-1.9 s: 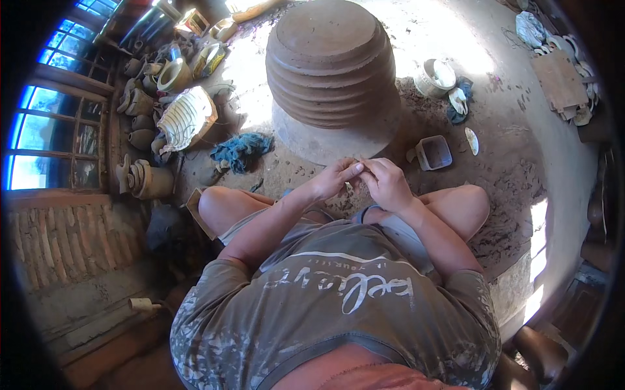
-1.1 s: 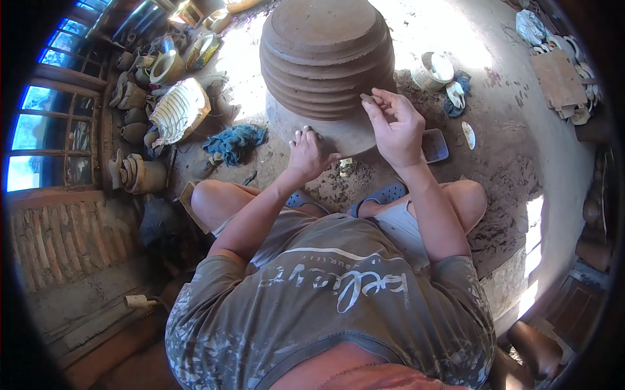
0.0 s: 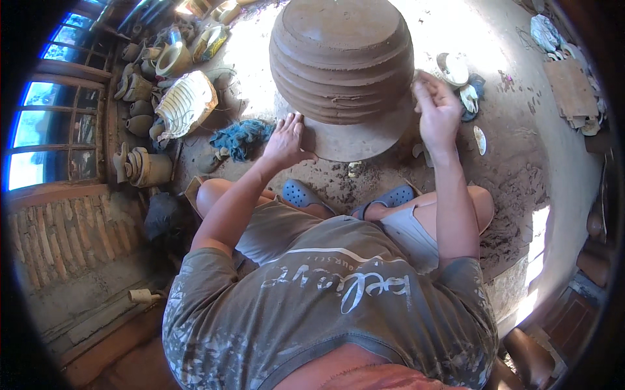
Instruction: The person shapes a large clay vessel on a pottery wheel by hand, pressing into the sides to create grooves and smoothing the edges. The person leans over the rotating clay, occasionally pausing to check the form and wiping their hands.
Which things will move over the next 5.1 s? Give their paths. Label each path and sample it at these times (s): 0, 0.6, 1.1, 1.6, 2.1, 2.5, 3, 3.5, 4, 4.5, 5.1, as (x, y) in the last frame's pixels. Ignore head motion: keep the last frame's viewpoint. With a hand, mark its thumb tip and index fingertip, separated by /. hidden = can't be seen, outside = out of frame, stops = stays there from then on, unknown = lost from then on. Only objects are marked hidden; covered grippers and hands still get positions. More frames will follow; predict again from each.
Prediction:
small lump of clay: hidden hidden hidden (357, 166) (382, 137) (336, 117) (339, 113) (343, 110) hidden hidden hidden
left hand: (315, 157)/(298, 122) (351, 159)/(346, 139) (338, 155)/(346, 180) (357, 162)/(360, 173) (331, 147)/(319, 142) (349, 163)/(341, 156) (365, 167)/(358, 160) (323, 161)/(317, 155) (313, 156)/(307, 150) (327, 157)/(321, 149) (333, 164)/(324, 157)
right hand: (413, 85)/(417, 76) (336, 137)/(370, 97) (344, 176)/(343, 160) (362, 174)/(361, 166) (383, 147)/(382, 139) (339, 124)/(338, 121) (341, 113)/(338, 110) (350, 113)/(345, 111) (402, 101)/(402, 100) (412, 74)/(410, 75) (397, 93)/(398, 99)

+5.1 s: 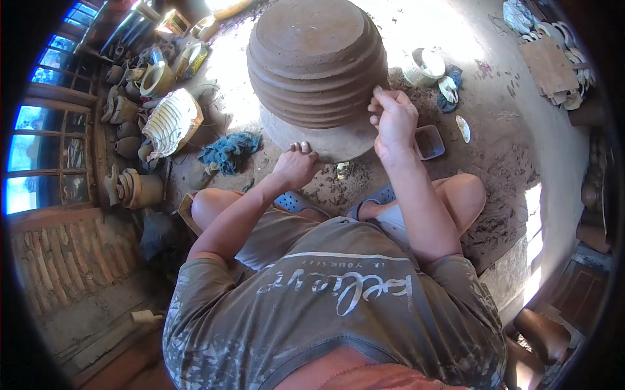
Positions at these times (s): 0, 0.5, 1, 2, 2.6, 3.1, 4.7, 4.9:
round pottery wheel: (324, 130) (327, 127) (330, 122) (326, 124) (333, 124) (332, 114) stops
left hand: (321, 166)/(312, 161) (308, 164)/(304, 154) (304, 158)/(296, 154) (305, 162)/(301, 159) (268, 136)/(268, 136) (335, 158)/(345, 174) (285, 145)/(270, 117) (274, 148)/(260, 118)
right hand: (376, 89)/(377, 94) (319, 159)/(323, 151) (355, 143)/(357, 138) (317, 104)/(322, 107) (349, 97)/(348, 95) (342, 181)/(341, 165) (443, 310)/(444, 304) (445, 301)/(445, 296)

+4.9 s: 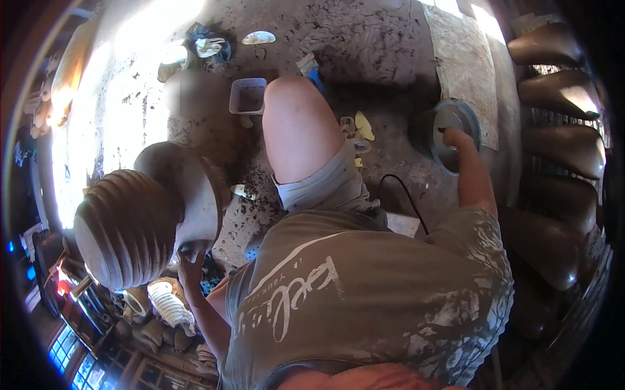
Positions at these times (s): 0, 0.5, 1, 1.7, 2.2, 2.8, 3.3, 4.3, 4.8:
left hand: (203, 251)/(178, 248) (205, 248)/(181, 245) (210, 250)/(189, 252) (211, 250)/(189, 251) (212, 245)/(197, 248) (216, 249)/(201, 253) (196, 223)/(199, 204) (184, 234)/(179, 184) (193, 194)/(141, 186)
right hand: (448, 139)/(444, 134) (370, 76)/(380, 90) (374, 81)/(384, 82) (371, 60)/(383, 61) (381, 50)/(384, 47) (352, 49)/(362, 51) (232, 62)/(236, 68) (190, 198)/(183, 175) (183, 194)/(180, 180)

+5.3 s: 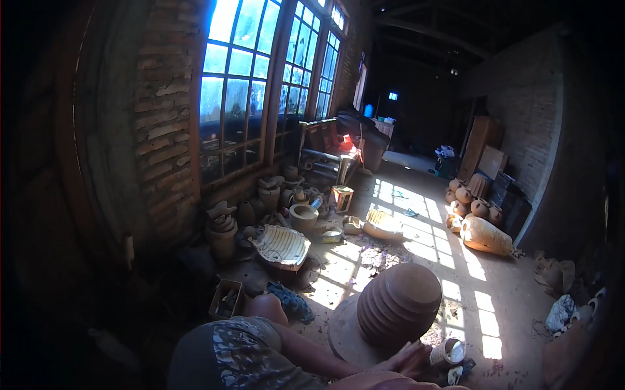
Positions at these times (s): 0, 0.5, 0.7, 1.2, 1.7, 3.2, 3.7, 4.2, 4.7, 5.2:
round pottery wheel: (361, 337) (361, 337) (361, 337) (361, 337) (361, 337) (361, 337) (361, 337) (361, 337) (365, 351) (361, 348)
small lump of clay: hidden hidden hidden hidden hidden hidden (365, 366) (360, 374) (383, 374) (378, 370)
left hand: (399, 354)/(425, 361) (402, 368)/(416, 349) (402, 369)/(412, 341) (394, 378)/(407, 363) (387, 365)/(382, 371) (362, 350)/(361, 359) (367, 362)/(361, 375) (360, 370)/(352, 375) (347, 367)/(346, 349) (325, 345)/(342, 327)

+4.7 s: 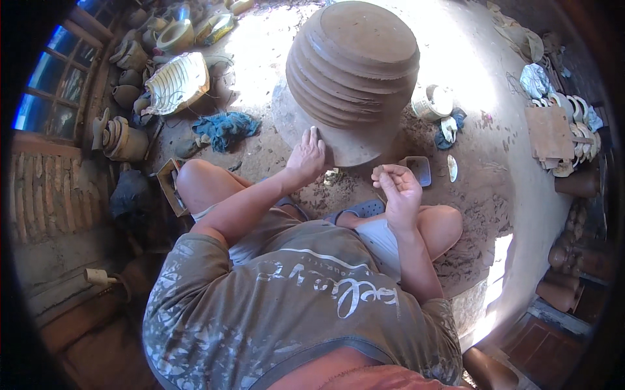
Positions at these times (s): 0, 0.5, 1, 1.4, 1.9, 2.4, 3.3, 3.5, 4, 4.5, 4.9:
round pottery wheel: (336, 131) (331, 129) (334, 127) (337, 129) (335, 131) (336, 132) (327, 132) (326, 133) (321, 131) (336, 130) (336, 130)
small lump of clay: (378, 173) (369, 175) (349, 112) (348, 99) (343, 97) (386, 108) hidden hidden hidden (329, 166) (335, 165)
left hand: (329, 165)/(315, 143) (290, 152)/(293, 119) (309, 159)/(303, 136) (318, 163)/(312, 144) (305, 153)/(303, 131) (290, 149)/(296, 117) (303, 161)/(295, 140) (314, 166)/(303, 149) (315, 167)/(305, 150) (326, 157)/(320, 173) (332, 162)/(331, 173)
right hand: (381, 175)/(384, 165) (368, 180)/(368, 174) (349, 119)/(353, 113) (350, 104)/(351, 100) (346, 103)/(345, 98) (391, 112)/(392, 107) (406, 93)/(405, 98) (383, 104)/(384, 110) (383, 114)/(406, 90) (332, 171)/(336, 163) (335, 177)/(337, 173)

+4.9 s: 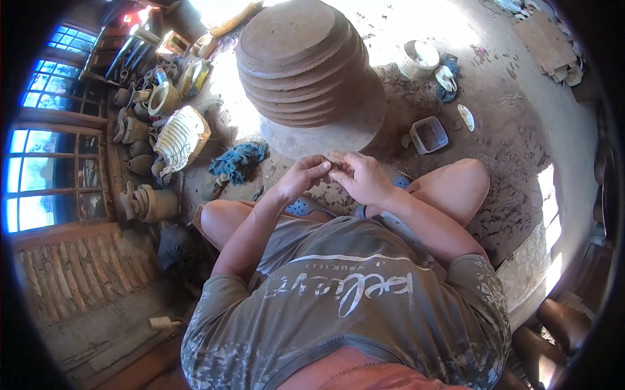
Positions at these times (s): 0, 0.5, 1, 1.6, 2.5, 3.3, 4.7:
small lump of clay: (332, 162) (355, 143) (323, 104) (328, 100) hidden (342, 166) (311, 106)
left hand: (329, 159)/(334, 170) (321, 153)/(315, 155) (340, 167)/(314, 154) (297, 162)/(281, 142) (346, 164)/(333, 156) (339, 161)/(342, 177) (332, 159)/(316, 146)
right hand: (335, 173)/(336, 169) (354, 147)/(357, 140) (322, 106)/(329, 105) (332, 100)/(350, 102) (313, 135)/(327, 93) (342, 177)/(340, 168) (315, 113)/(312, 108)

